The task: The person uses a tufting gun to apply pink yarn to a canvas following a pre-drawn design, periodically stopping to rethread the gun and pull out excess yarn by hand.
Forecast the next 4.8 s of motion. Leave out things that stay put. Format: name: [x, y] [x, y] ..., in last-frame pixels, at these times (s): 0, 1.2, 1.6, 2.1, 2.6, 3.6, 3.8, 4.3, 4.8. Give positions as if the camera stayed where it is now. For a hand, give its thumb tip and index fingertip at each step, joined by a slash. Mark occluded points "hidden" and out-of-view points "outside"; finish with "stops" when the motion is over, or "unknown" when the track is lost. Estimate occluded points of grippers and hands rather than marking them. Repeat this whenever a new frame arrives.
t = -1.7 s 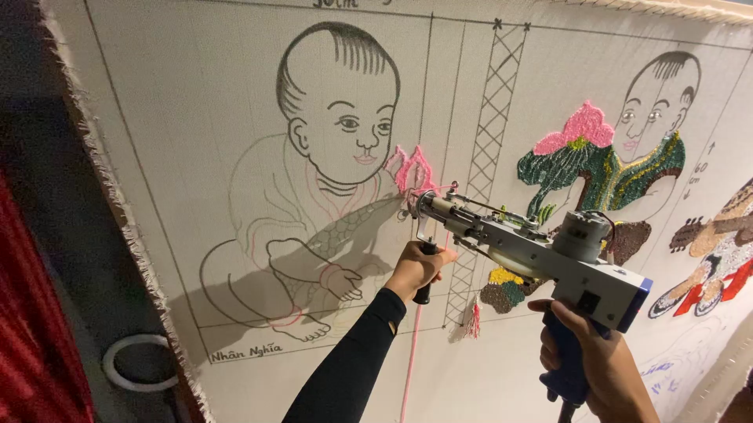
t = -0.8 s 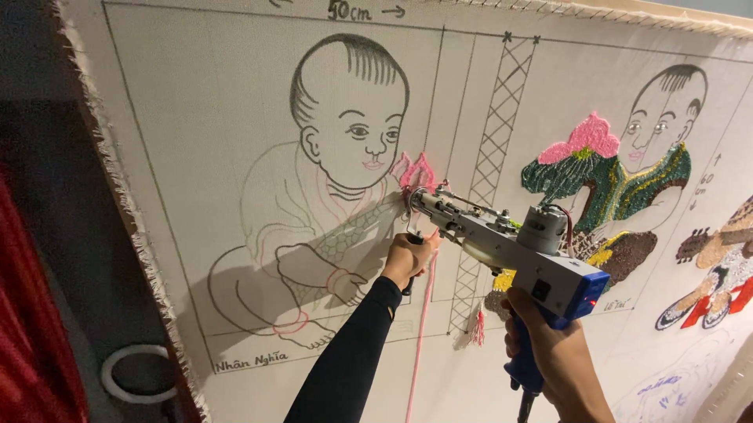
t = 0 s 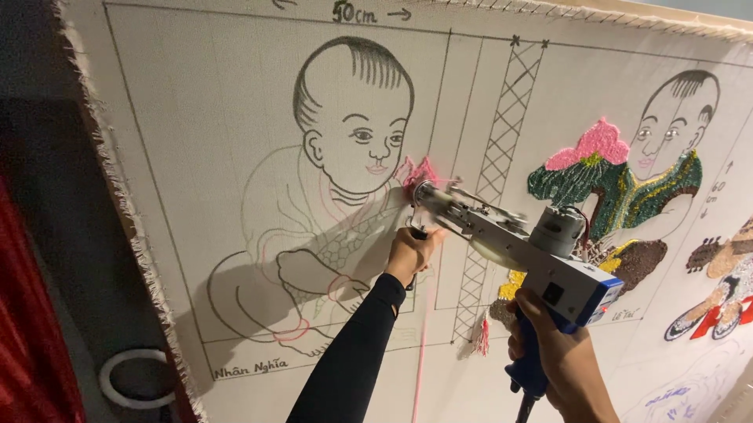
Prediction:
grey and blue tufting gun: [529, 261] [551, 266] [575, 276] [556, 282] [575, 290] [571, 286] [565, 279] [560, 277] [558, 276]
long pink yarn strand: [422, 335] [426, 339] [442, 341] [430, 353] [432, 359] stops
left hand: [443, 231]/[434, 246] [453, 243]/[450, 237] [468, 244]/[464, 248] [460, 260]/[457, 268] [431, 234]/[417, 229] [422, 246]/[417, 240] [453, 266]/[445, 257] [463, 265]/[458, 273] [460, 270]/[454, 278]
right hand: [521, 296]/[516, 309] [554, 306]/[527, 318] [587, 315]/[547, 321] [569, 322]/[538, 331] [586, 331]/[551, 336] [586, 329]/[547, 335] [579, 321]/[544, 329] [576, 318]/[546, 327] [573, 317]/[540, 325]

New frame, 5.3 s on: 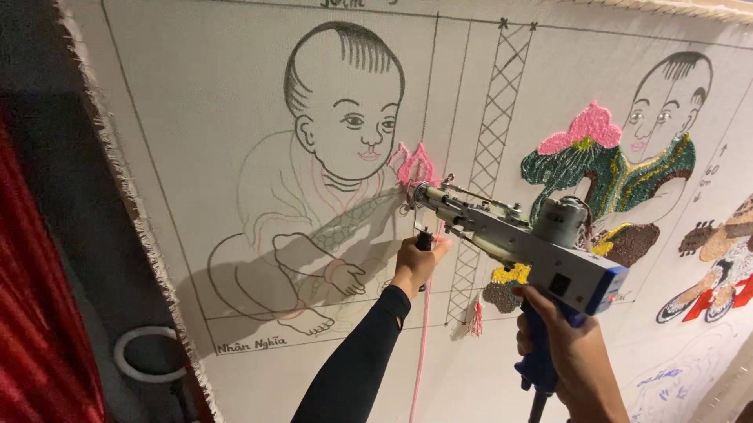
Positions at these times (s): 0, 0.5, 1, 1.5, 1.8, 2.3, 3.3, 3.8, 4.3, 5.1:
grey and blue tufting gun: [532, 250] [519, 247] [521, 243] [524, 240] [526, 241] [528, 241] [554, 250] [570, 259] [559, 263] [543, 255]
long pink yarn strand: [422, 338] [423, 330] [421, 325] [422, 323] [422, 324] [422, 321] [432, 328] [450, 337] [447, 342] [438, 338]
left hand: [449, 243]/[444, 246] [430, 232]/[420, 242] [428, 226]/[420, 236] [428, 222]/[423, 228] [430, 220]/[425, 229] [432, 217]/[424, 228] [460, 235]/[459, 231] [468, 247]/[466, 248] [461, 256]/[458, 259] [456, 250]/[452, 251]
right hand: [529, 290]/[518, 296] [509, 287]/[502, 297] [511, 281]/[502, 292] [514, 278]/[505, 290] [514, 279]/[505, 294] [518, 279]/[511, 291] [564, 292]/[533, 299] [578, 306]/[545, 311] [566, 305]/[541, 313] [547, 294]/[526, 304]

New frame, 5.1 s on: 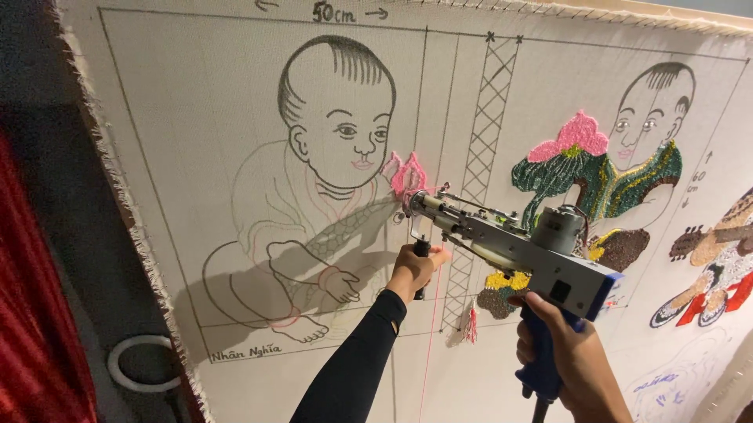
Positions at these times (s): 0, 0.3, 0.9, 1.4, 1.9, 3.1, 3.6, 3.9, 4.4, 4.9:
grey and blue tufting gun: [529, 257] [518, 250] [511, 248] [515, 244] [518, 243] [558, 257] [515, 275] [404, 297] [353, 323] [372, 316]
long pink yarn strand: [431, 341] [420, 334] [415, 335] [440, 318] [423, 317] [427, 330] [417, 336] hidden hidden hidden
left hand: [447, 254]/[443, 255] [440, 243]/[438, 244] [431, 237]/[428, 231] [430, 232]/[429, 226] [432, 227]/[429, 225] [461, 236]/[461, 240] [414, 272]/[416, 289] [334, 326]/[338, 333] [297, 369]/[294, 370] [324, 357]/[321, 360]
right hand: [531, 295]/[513, 305] [513, 289]/[501, 298] [504, 284]/[495, 298] [506, 279]/[502, 295] [511, 279]/[502, 291] [572, 298]/[535, 304] [561, 307]/[520, 314] [449, 226]/[452, 221] [393, 187]/[400, 191] [399, 194]/[404, 193]

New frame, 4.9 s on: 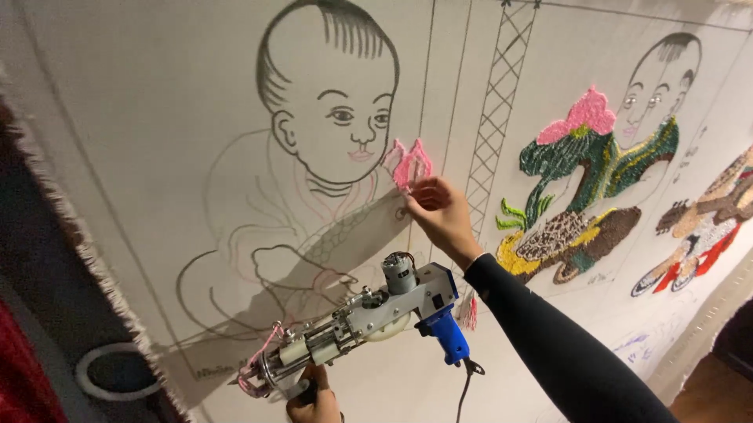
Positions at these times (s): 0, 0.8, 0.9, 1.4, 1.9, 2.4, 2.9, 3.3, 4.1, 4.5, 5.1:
grey and blue tufting gun: [371, 317] [375, 303] [372, 312] [364, 311] [414, 293] [485, 289] [538, 305] [555, 313] [553, 286] stops
long pink yarn strand: hidden [356, 381] [347, 373] [340, 376] [330, 395] [389, 374] [406, 364] [419, 370] [416, 359] [409, 357] [409, 355]
left hand: [322, 366]/[319, 368] [315, 330]/[310, 334] [304, 326]/[302, 326] [288, 310]/[283, 327] [331, 288]/[323, 299] [387, 289]/[389, 292] [425, 274]/[426, 284] [446, 278]/[444, 282] [451, 253]/[448, 255] stops
right hand: [408, 196]/[413, 193] [421, 198]/[414, 198] [422, 197]/[413, 198] [463, 234]/[459, 237] [504, 257]/[501, 267] [545, 333]/[514, 330] [559, 363]/[545, 373] [574, 363]/[565, 370] [554, 323]/[546, 327] [549, 309]/[541, 320] [553, 313]/[543, 320]

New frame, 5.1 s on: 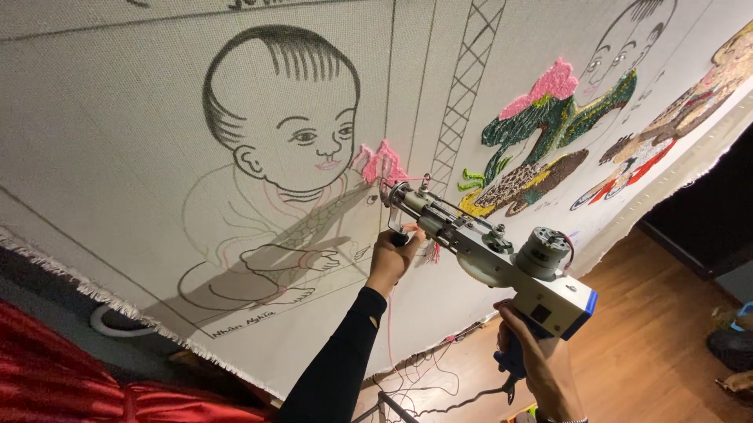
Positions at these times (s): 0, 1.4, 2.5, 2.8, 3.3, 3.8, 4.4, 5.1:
grey and blue tufting gun: [508, 270] [499, 266] [466, 256] [467, 255] [471, 258] [470, 253] [471, 253] [474, 248]
long pink yarn strand: [389, 329] [386, 323] [391, 305] [391, 302] [393, 301] [392, 298] [390, 301] [397, 296]
left hand: [422, 234]/[419, 232] [414, 229]/[413, 230] [394, 217]/[385, 235] [393, 213]/[386, 233] [395, 213]/[393, 218] [393, 206]/[387, 227] [393, 208]/[391, 218] [395, 206]/[388, 209]
right hand: [505, 310]/[497, 309] [491, 305]/[489, 307] [457, 295]/[458, 306] [457, 296]/[459, 303] [459, 295]/[461, 300] [460, 293]/[462, 298] [461, 293]/[463, 300] [466, 289]/[459, 297]

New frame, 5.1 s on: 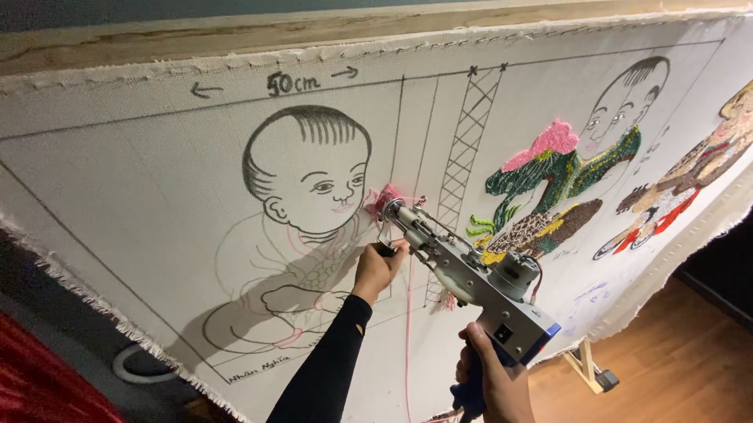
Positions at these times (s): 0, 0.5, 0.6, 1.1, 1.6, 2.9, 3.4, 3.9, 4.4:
grey and blue tufting gun: [482, 289] [485, 289] [484, 288] [488, 290] [488, 289] [490, 287] [489, 281] [557, 301] [566, 313]
long pink yarn strand: [408, 335] [408, 333] [408, 333] [411, 333] [411, 331] [403, 335] [408, 329] [417, 362] [430, 375]
left hand: [408, 246]/[401, 250] [408, 246]/[392, 258] [408, 246]/[396, 256] [411, 245]/[395, 257] [411, 240]/[401, 253] [417, 236]/[406, 256] [419, 236]/[410, 258] [454, 259]/[449, 256] [453, 273]/[456, 284]
right hand: [472, 328]/[467, 337] [473, 328]/[466, 337] [472, 328]/[465, 337] [477, 327]/[468, 336] [475, 326]/[470, 334] [477, 326]/[481, 331] [485, 324]/[489, 335] [558, 349]/[543, 335] [568, 391]/[544, 370]

